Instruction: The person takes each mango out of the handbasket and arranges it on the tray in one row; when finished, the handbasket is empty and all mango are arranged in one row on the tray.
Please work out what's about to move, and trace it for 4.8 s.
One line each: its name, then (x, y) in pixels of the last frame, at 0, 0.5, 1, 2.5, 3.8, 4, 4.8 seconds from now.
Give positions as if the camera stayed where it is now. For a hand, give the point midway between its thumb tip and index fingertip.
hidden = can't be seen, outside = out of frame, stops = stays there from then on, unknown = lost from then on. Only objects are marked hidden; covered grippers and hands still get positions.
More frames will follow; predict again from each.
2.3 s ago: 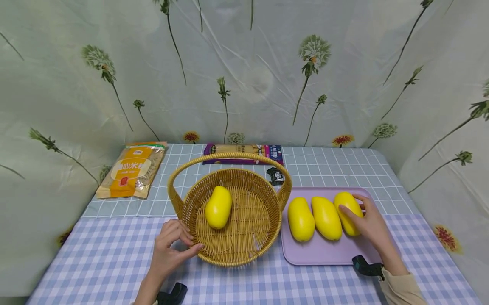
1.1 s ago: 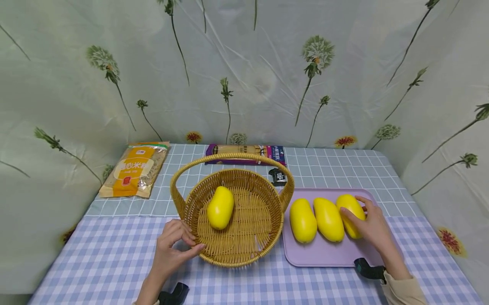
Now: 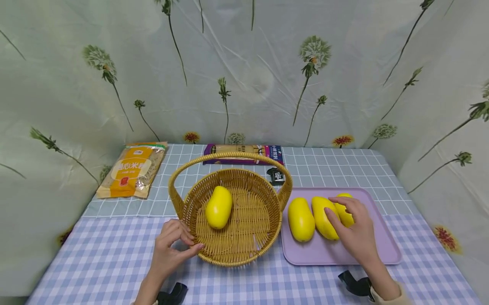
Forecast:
yellow mango: (219, 208) (219, 208) (219, 208) (219, 206) (222, 206) (227, 207) (232, 205)
right hand: (328, 208) (276, 214) (232, 201) (212, 198) (213, 201) (217, 201) (223, 200)

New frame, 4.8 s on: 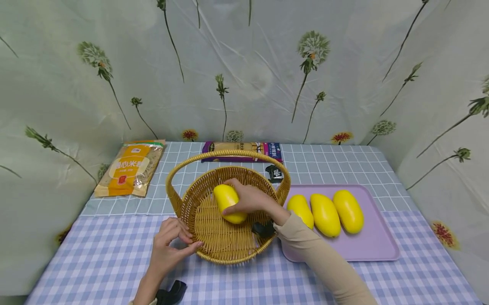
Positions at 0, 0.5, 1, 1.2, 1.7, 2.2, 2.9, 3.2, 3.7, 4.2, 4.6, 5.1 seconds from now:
yellow mango: (230, 203) (229, 199) (238, 201) (244, 205) (270, 211) (327, 197) (374, 185) (377, 190) (376, 198) (374, 207) (372, 209) (371, 211)
right hand: (221, 199) (224, 195) (234, 201) (241, 206) (271, 212) (330, 196) (378, 188) (383, 190) (384, 198) (383, 206) (381, 209) (380, 209)

